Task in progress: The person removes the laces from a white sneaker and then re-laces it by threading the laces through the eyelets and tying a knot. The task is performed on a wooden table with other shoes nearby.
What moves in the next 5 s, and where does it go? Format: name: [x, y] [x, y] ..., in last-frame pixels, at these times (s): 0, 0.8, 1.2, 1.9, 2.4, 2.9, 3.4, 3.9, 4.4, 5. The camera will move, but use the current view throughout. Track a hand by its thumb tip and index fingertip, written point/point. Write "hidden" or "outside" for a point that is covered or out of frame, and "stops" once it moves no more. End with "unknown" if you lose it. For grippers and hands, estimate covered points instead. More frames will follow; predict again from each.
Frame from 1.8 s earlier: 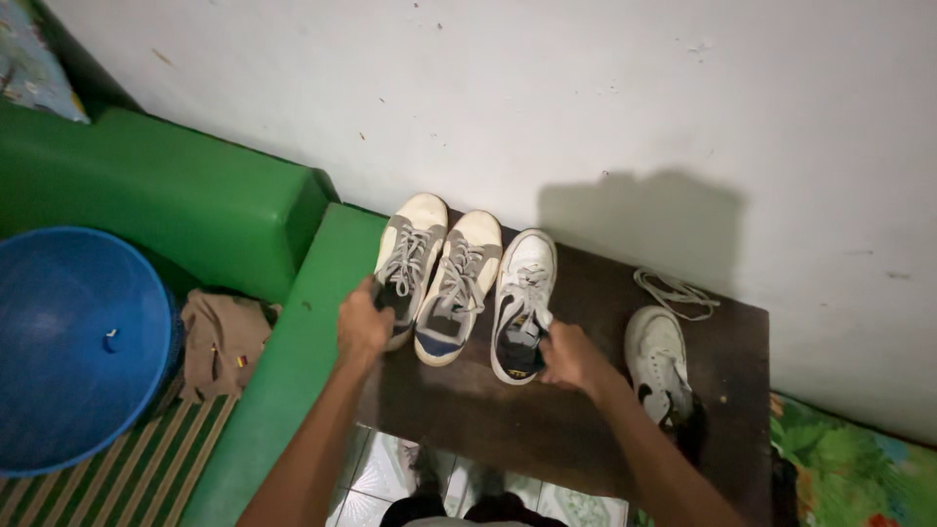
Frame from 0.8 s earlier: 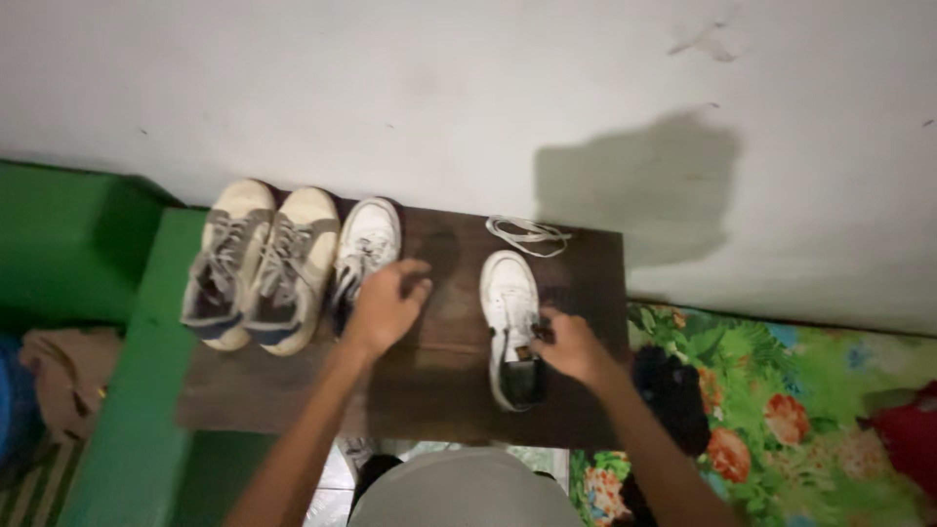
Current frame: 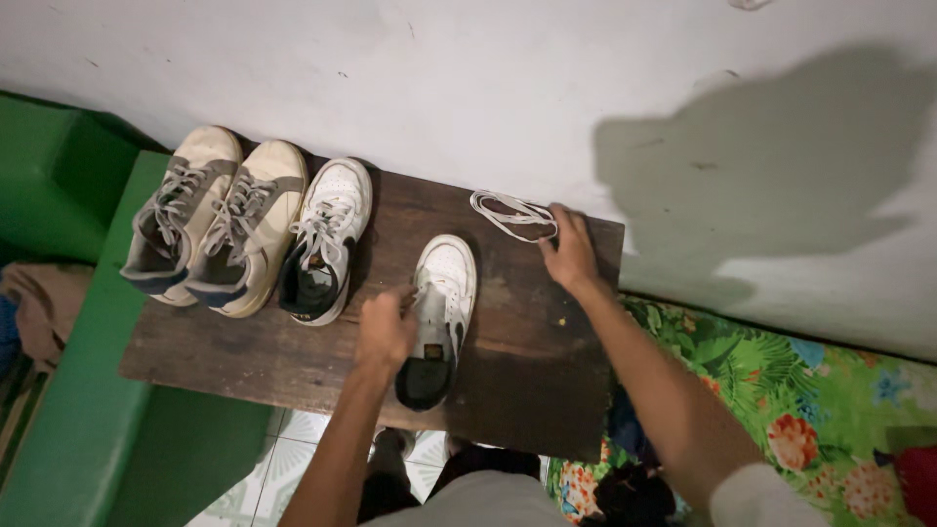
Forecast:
white shoelace: [514, 215] [503, 249] [453, 208] [464, 181] [476, 200] [436, 113] [435, 161] [542, 173] [516, 193] [545, 298]
left hand: [410, 311]/[416, 289] [529, 236]/[537, 201] [427, 143]/[441, 154] outside [467, 54]/[532, 77] outside outside [504, 55]/[531, 54] [461, 198]/[460, 197] [438, 292]/[426, 285]
right hand: [544, 241]/[553, 213] [555, 220]/[546, 204] [655, 182]/[632, 227] [936, 204]/[905, 218] [462, 230]/[523, 153] [684, 222]/[649, 238] [814, 170]/[827, 157] [507, 86]/[487, 71] [528, 197]/[525, 202] [451, 271]/[450, 269]

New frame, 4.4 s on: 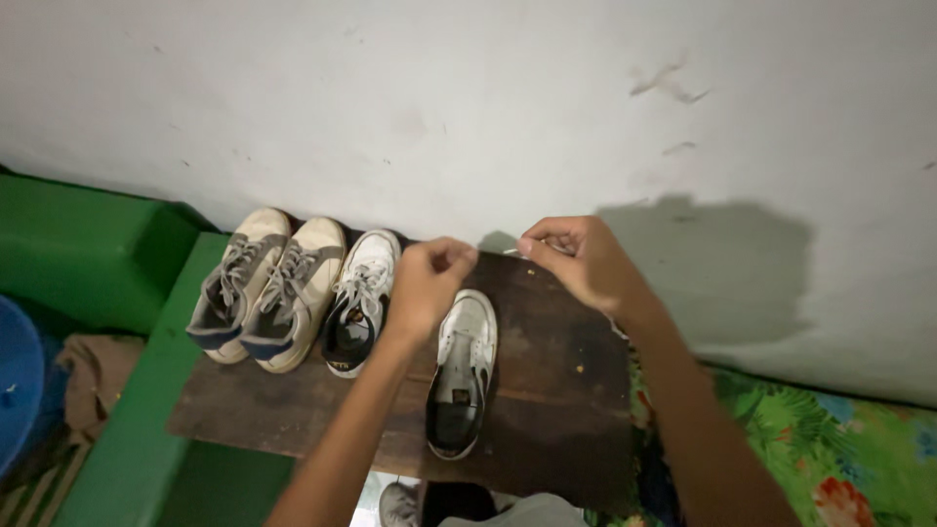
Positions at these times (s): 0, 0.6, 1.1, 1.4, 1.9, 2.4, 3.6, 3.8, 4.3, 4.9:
white sneaker with open eyelets: [463, 373] [461, 375] [461, 375] [460, 377] [463, 379] [458, 379] [454, 369] [454, 367] [436, 360] [415, 377]
white shoelace: [515, 253] [545, 349] [530, 349] [521, 347] [523, 350] [520, 350] [510, 348] [510, 346] [455, 330] [399, 355]
left hand: [471, 258]/[470, 258] [454, 348]/[443, 343] [442, 339]/[442, 335] [440, 341]/[442, 335] [442, 344]/[442, 339] [439, 344]/[442, 342] [438, 338]/[443, 335] [438, 334]/[440, 332] [381, 332]/[386, 333] [320, 355]/[323, 356]
right hand: [522, 251]/[521, 257] [465, 327]/[464, 325] [457, 337]/[454, 329] [447, 337]/[448, 329] [449, 346]/[449, 338] [449, 348]/[451, 341] [449, 345]/[449, 342] [446, 343]/[449, 335] [468, 330]/[470, 323] [431, 362]/[448, 338]

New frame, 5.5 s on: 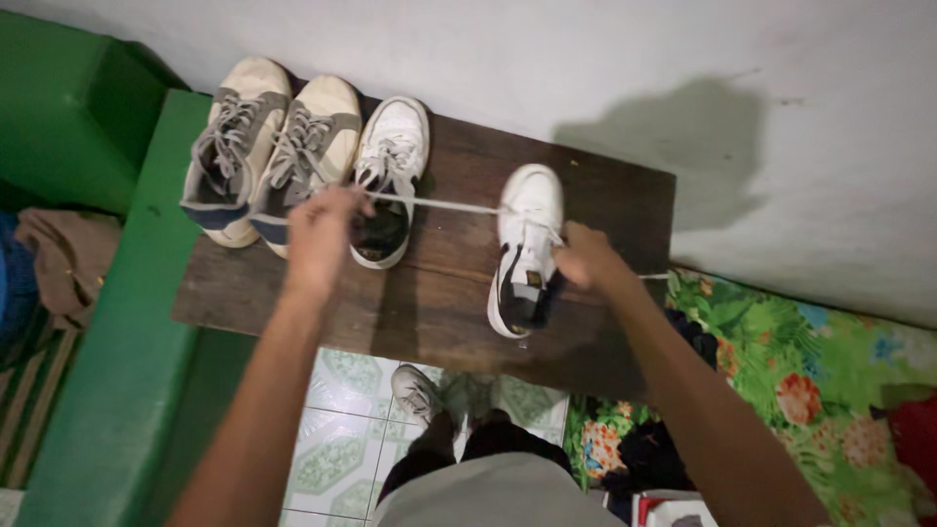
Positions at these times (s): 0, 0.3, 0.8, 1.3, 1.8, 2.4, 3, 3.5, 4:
white sneaker with open eyelets: [526, 250] [546, 265] [537, 283] [538, 267] [545, 246] [523, 243] [544, 224] [558, 205] [558, 205]
white shoelace: [466, 208] [485, 222] [525, 263] [472, 250] [469, 223] [504, 220] [563, 176] [553, 203] [531, 197]
left hand: [358, 192]/[370, 212] [305, 174]/[316, 188] [260, 154]/[272, 164] [322, 167]/[324, 181] [357, 243]/[331, 241] [234, 201]/[210, 181] [530, 234]/[514, 231] [495, 198]/[491, 200] [421, 169]/[423, 185]
right hand: [555, 250]/[557, 240] [568, 265]/[586, 253] [623, 230]/[629, 229] [560, 267]/[558, 251] [558, 229]/[567, 235] [645, 180]/[653, 183] [629, 152]/[626, 138] [628, 182]/[626, 167] [598, 190]/[598, 182]

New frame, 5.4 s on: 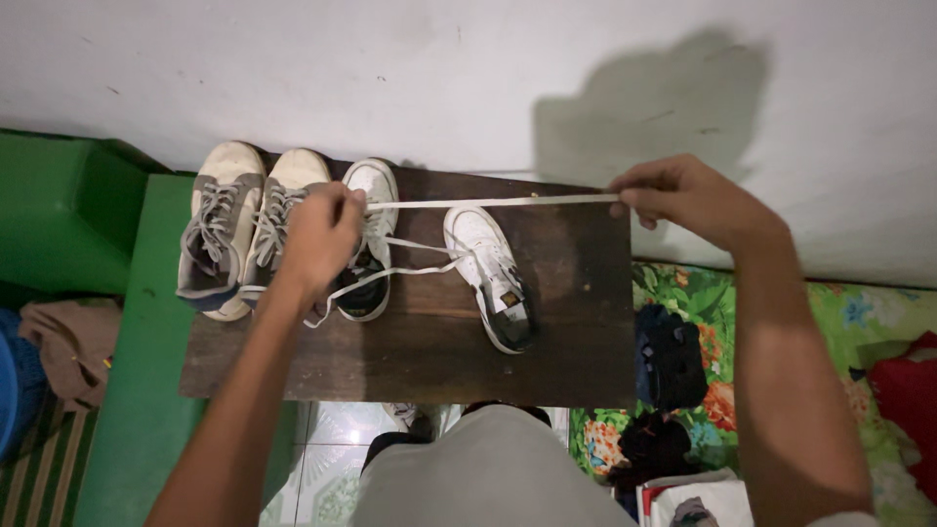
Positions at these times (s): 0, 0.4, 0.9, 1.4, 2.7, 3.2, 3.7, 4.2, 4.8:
white shoelace: [468, 203] [478, 227] [453, 274] [444, 276] [434, 259] stops
left hand: [359, 193]/[355, 209] [443, 204]/[434, 170] [486, 222]/[492, 220] [464, 237]/[464, 230] [488, 243]/[487, 244] [488, 244]/[487, 246] [487, 244]/[485, 248] [486, 245]/[486, 245] [493, 245]/[491, 237]
right hand: [625, 197]/[611, 193] [561, 200]/[551, 196] [499, 226]/[508, 207] [491, 264]/[495, 245] [511, 244]/[516, 239] [511, 244]/[514, 238] [509, 244]/[510, 237] [502, 243]/[505, 242] [503, 245]/[510, 235]

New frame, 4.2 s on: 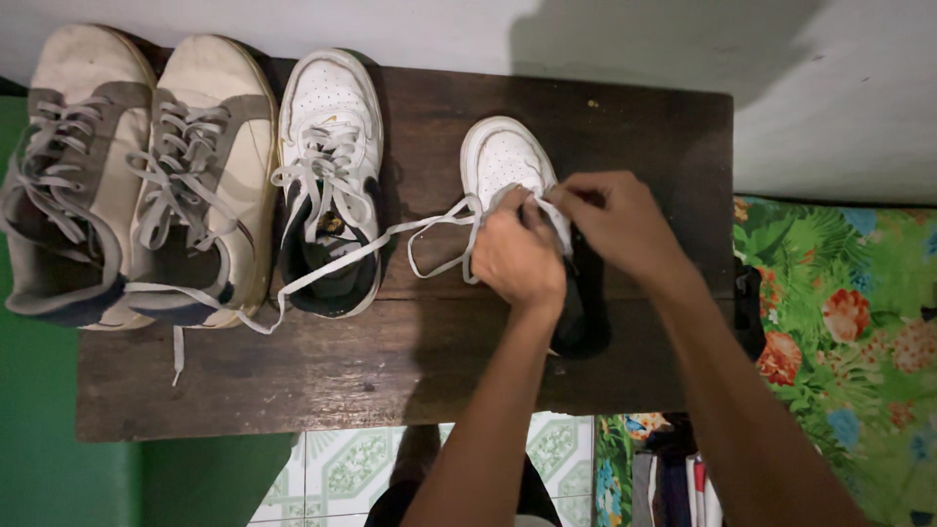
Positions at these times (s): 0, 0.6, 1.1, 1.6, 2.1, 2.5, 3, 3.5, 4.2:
white sneaker with open eyelets: [530, 231] [536, 233] [532, 233] [531, 227] [534, 227] [540, 214] stops
white shoelace: [447, 220] [449, 218] [439, 222] [526, 188] [522, 198] [536, 180] [517, 190] [514, 184] [527, 180]
left hand: [529, 201]/[527, 200] [535, 199]/[532, 187] [534, 207]/[541, 191] [498, 196]/[496, 186] [502, 187]/[494, 195] [498, 192]/[487, 194] [495, 173]/[485, 180] [457, 218]/[467, 167] [443, 199]/[432, 200]
right hand: [556, 198]/[556, 194] [556, 200]/[562, 184] [572, 179]/[567, 178] [708, 148]/[696, 140] [558, 199]/[557, 189] [656, 154]/[650, 165] [712, 182]/[722, 154] [563, 180]/[559, 172] [756, 158]/[759, 154]

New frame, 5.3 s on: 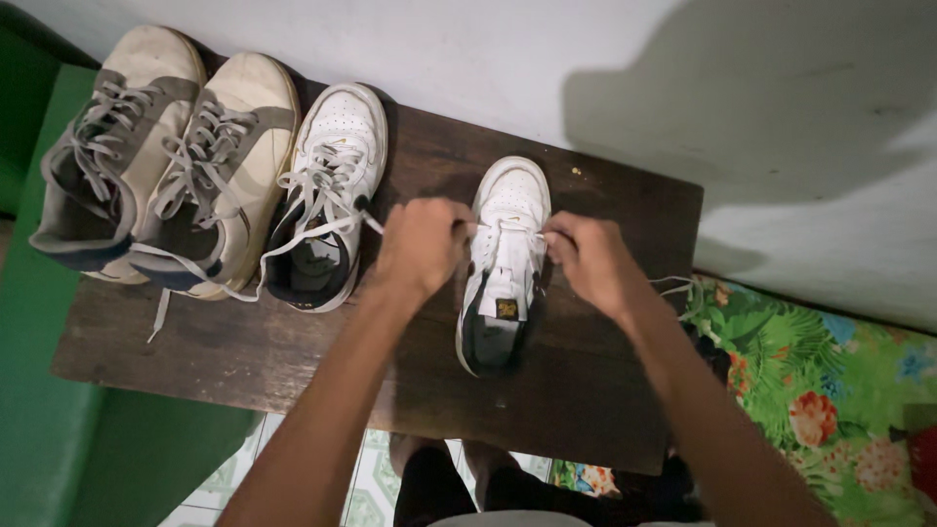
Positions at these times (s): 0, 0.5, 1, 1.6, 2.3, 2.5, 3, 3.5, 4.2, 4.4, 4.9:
white sneaker with open eyelets: [502, 265] [523, 295] stops
white shoelace: [508, 231] [509, 230] [509, 228] [612, 209] [772, 100] [877, 53] outside hidden hidden hidden hidden
left hand: [468, 232]/[471, 233] [434, 222]/[419, 219] [184, 131]/[165, 179] unknown
right hand: [548, 239]/[542, 236] [589, 250]/[592, 244] [803, 197]/[788, 222] outside unknown

